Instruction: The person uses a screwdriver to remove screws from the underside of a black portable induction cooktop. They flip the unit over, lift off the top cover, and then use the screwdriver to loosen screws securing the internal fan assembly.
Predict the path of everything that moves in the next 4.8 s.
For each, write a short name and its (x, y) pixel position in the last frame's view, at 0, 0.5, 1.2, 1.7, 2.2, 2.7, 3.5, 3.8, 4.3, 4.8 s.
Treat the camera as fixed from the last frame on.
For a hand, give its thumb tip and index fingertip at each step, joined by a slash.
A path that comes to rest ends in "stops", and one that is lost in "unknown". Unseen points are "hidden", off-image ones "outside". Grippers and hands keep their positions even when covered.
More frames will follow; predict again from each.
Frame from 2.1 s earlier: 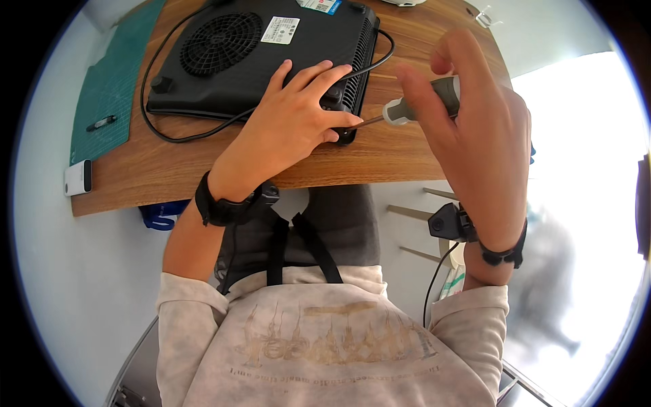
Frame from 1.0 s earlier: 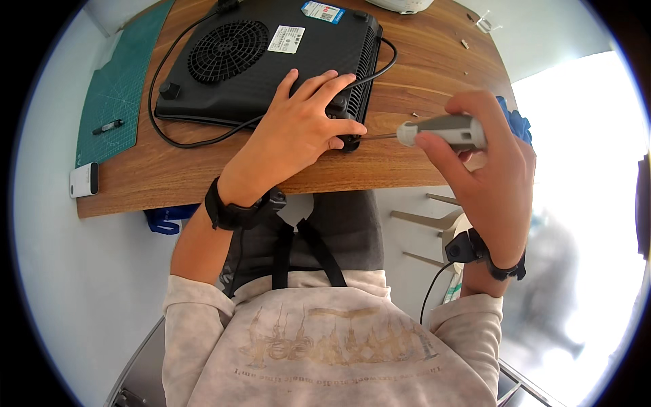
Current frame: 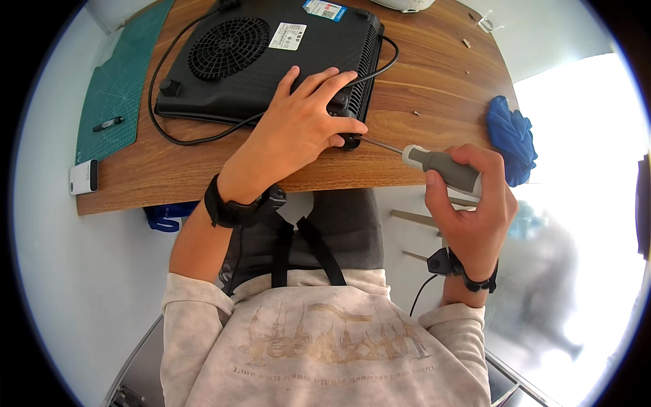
grey and white screwdriver: (422, 159) (417, 147) (405, 130) (423, 141) (420, 139) (414, 130) (411, 128) (419, 133) (419, 130) (415, 120)
right hand: (427, 172)/(451, 158) (407, 157)/(448, 130) (398, 139)/(424, 105) (416, 150)/(457, 128) (410, 149)/(452, 126) (419, 136)/(440, 110) (419, 137)/(441, 94) (435, 145)/(457, 111) (431, 138)/(454, 105) (428, 126)/(457, 76)

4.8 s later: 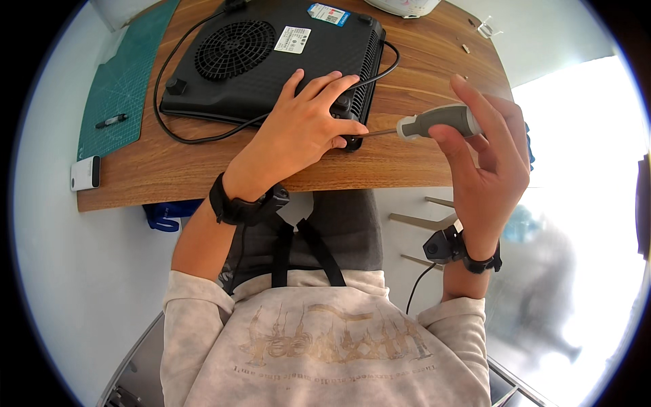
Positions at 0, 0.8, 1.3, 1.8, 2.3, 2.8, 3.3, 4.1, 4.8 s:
black portable induction cooktop: (277, 66) (277, 66) (277, 66) (282, 65) (293, 63) (296, 63) (297, 63) (302, 63) (303, 65)
grey and white screwdriver: (417, 126) (399, 107) (407, 130) (439, 172) (429, 176) (407, 193) (399, 192) (394, 196) (393, 197)
left hand: (341, 139)/(360, 130) (339, 139)/(356, 129) (342, 140)/(359, 128) (339, 133)/(351, 124) (333, 129)/(354, 120) (332, 126)/(356, 119) (334, 142)/(360, 119) (337, 143)/(357, 131) (339, 145)/(353, 133)
right hand: (428, 132)/(457, 85) (421, 119)/(432, 69) (412, 141)/(437, 97) (445, 180)/(484, 163) (434, 187)/(465, 180) (409, 202)/(419, 190) (391, 192)/(401, 188) (385, 198)/(398, 192) (383, 200)/(398, 194)

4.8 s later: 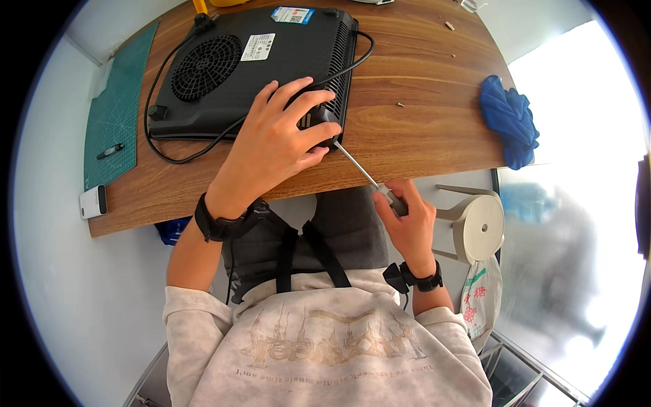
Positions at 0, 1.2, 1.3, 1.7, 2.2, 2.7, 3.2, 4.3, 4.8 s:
grey and white screwdriver: (384, 191) (388, 198) (398, 194) (374, 160) (376, 154) (383, 152) (383, 154) (367, 207) (384, 209)
left hand: (318, 145)/(329, 131) (317, 145)/(322, 128) (317, 145)/(320, 128) (316, 144)/(320, 125) (315, 147)/(315, 131) (304, 169)/(321, 148) (298, 142)/(315, 143) (304, 139)/(318, 142) (306, 140)/(316, 141)
right hand: (374, 195)/(389, 188) (379, 201)/(387, 192) (393, 200)/(392, 194) (356, 155)/(364, 153) (360, 145)/(364, 138) (364, 143)/(365, 134) (361, 154)/(358, 142) (359, 203)/(347, 198) (378, 215)/(373, 203)

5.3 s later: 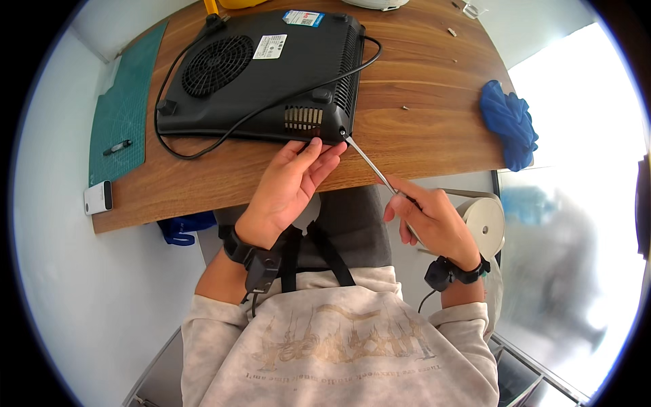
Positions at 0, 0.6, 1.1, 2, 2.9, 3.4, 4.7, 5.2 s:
black portable induction cooktop: (264, 75) (264, 76) (264, 76) (264, 77) (264, 76) (263, 79) (247, 91) (234, 106)
grey and white screwdriver: (398, 196) (383, 196) (387, 189) (353, 145) (437, 103) (434, 106) (381, 133) (364, 66)
small metal screw: (344, 132) (344, 132) (344, 132) hidden hidden (412, 105) stops
left hand: (316, 140)/(326, 138) (317, 140)/(325, 139) (318, 140)/(326, 138) (316, 143)/(322, 138) (312, 149)/(330, 148) (301, 156)/(311, 155) (170, 134)/(163, 128) (200, 190)/(187, 201)
right hand: (393, 200)/(382, 184) (377, 201)/(378, 175) (383, 198)/(382, 175) (347, 146)/(349, 135) (424, 108)/(428, 106) (420, 107)/(422, 108) (357, 137)/(359, 113) (349, 73)/(359, 63)

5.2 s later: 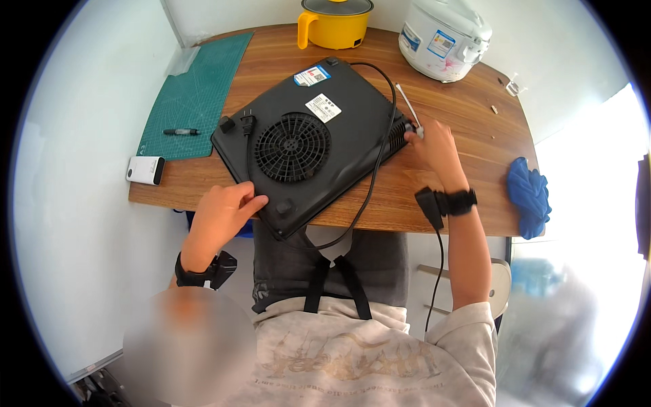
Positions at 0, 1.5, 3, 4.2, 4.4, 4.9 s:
black portable induction cooktop: (309, 137) (309, 123) (326, 130) (321, 132) stops
grey and white screwdriver: (419, 130) (374, 204) (408, 179) (447, 236) stops
left hand: (261, 199)/(245, 205) (239, 102)/(244, 97) (279, 152)/(257, 122) (378, 207)/(385, 172) stops
right hand: (406, 134)/(416, 127) (354, 206)/(370, 167) (385, 177)/(396, 168) (451, 248)/(462, 237) (453, 242)/(460, 234) (456, 237)/(462, 231)

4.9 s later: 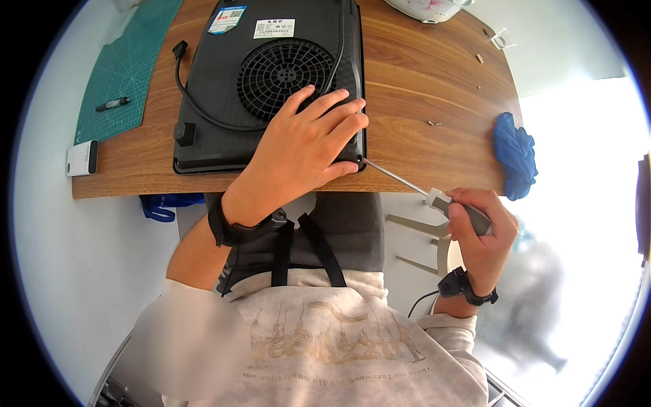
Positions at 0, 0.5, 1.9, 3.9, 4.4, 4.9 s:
grey and white screwdriver: (440, 201) (435, 196) (404, 162) (447, 159) (433, 169) (422, 147)
right hand: (449, 207)/(456, 200) (441, 195)/(460, 186) (437, 169)/(447, 133) (486, 173)/(511, 152) (453, 190)/(485, 171) (431, 161)/(466, 130)

